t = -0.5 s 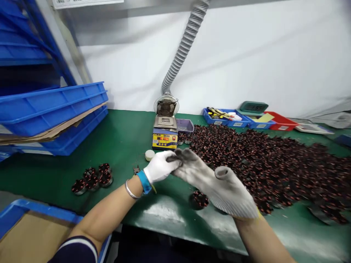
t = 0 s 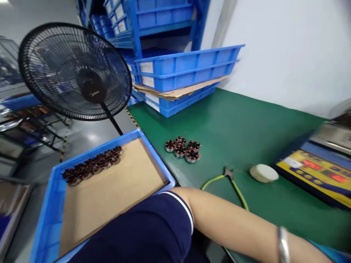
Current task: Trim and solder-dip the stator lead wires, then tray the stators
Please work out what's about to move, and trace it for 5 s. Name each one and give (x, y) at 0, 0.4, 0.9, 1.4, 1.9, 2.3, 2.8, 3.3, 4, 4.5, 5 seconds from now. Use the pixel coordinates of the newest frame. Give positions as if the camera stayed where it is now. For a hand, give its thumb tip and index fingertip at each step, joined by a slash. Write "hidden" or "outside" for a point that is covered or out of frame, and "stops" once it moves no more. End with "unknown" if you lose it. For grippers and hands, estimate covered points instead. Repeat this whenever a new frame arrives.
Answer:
small round flux tub: (264, 175) (264, 175) (264, 175) (271, 173) (343, 228) outside (348, 211) (300, 196) (303, 196) stops
small round white lid: (265, 170) (265, 170) (265, 170) (277, 169) outside outside outside (310, 195) outside (281, 181) (261, 146)

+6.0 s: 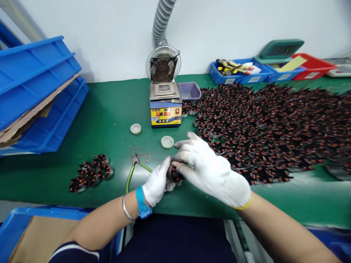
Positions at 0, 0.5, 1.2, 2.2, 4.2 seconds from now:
black copper-wound stator: (176, 173) (172, 172) (179, 162) (181, 166) hidden
left hand: (174, 156)/(177, 174) (171, 152)/(171, 162) (185, 169)/(168, 140) (169, 161)/(163, 167) (162, 166)/(155, 164)
right hand: (175, 160)/(173, 159) (176, 163)/(174, 166) (178, 174)/(183, 153) (179, 173)/(179, 156) unknown

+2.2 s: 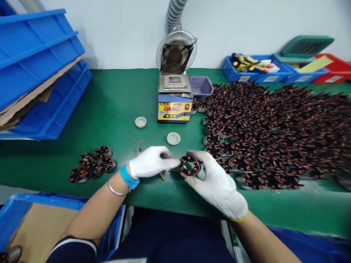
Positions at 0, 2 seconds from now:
left hand: (177, 159)/(170, 164) (167, 163)/(159, 160)

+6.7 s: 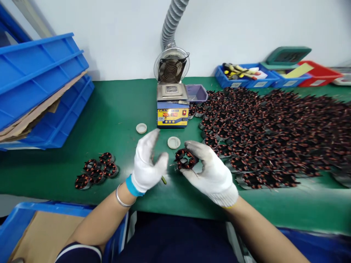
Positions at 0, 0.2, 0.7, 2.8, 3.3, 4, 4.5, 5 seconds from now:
black copper-wound stator: (185, 159) (185, 161) (184, 154) hidden (170, 75) (201, 171) (191, 178) (191, 178)
black copper-wound stator: hidden hidden hidden hidden hidden hidden (208, 154) (186, 167)
left hand: (167, 153)/(162, 130) (176, 161)/(175, 161) (173, 149)/(169, 157) (164, 149)/(159, 143) (165, 149)/(160, 143) (168, 153)/(164, 144) (167, 151)/(163, 143) (191, 171)/(191, 157)

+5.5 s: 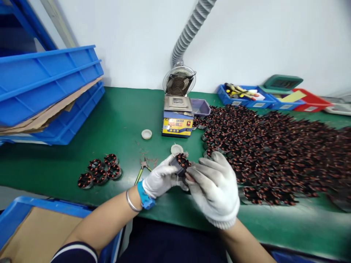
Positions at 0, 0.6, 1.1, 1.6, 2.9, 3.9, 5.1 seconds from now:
black copper-wound stator: (180, 164) (178, 165) (176, 173) (188, 167) (197, 174) (186, 148) (175, 86)
left hand: (181, 167)/(188, 157) (155, 140)/(173, 154) unknown
right hand: (190, 177)/(185, 175) (191, 171)/(191, 173) (195, 174)/(193, 178) unknown

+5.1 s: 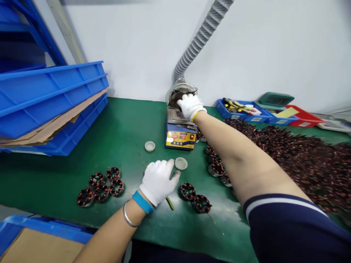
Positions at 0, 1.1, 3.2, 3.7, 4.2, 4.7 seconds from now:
black copper-wound stator: (179, 100) (213, 143) hidden hidden hidden hidden
black copper-wound stator: hidden hidden (181, 197) (197, 197) (198, 196) (210, 203)
left hand: (175, 170)/(172, 162) (181, 179)/(177, 173) (188, 174)/(186, 185) (200, 188)/(202, 187) (197, 199)/(199, 176) (214, 230)/(205, 176)
right hand: (181, 104)/(179, 104) (209, 143)/(212, 130) (193, 186)/(190, 189) (203, 188)/(200, 191) (187, 203)/(188, 174) (207, 204)/(205, 183)

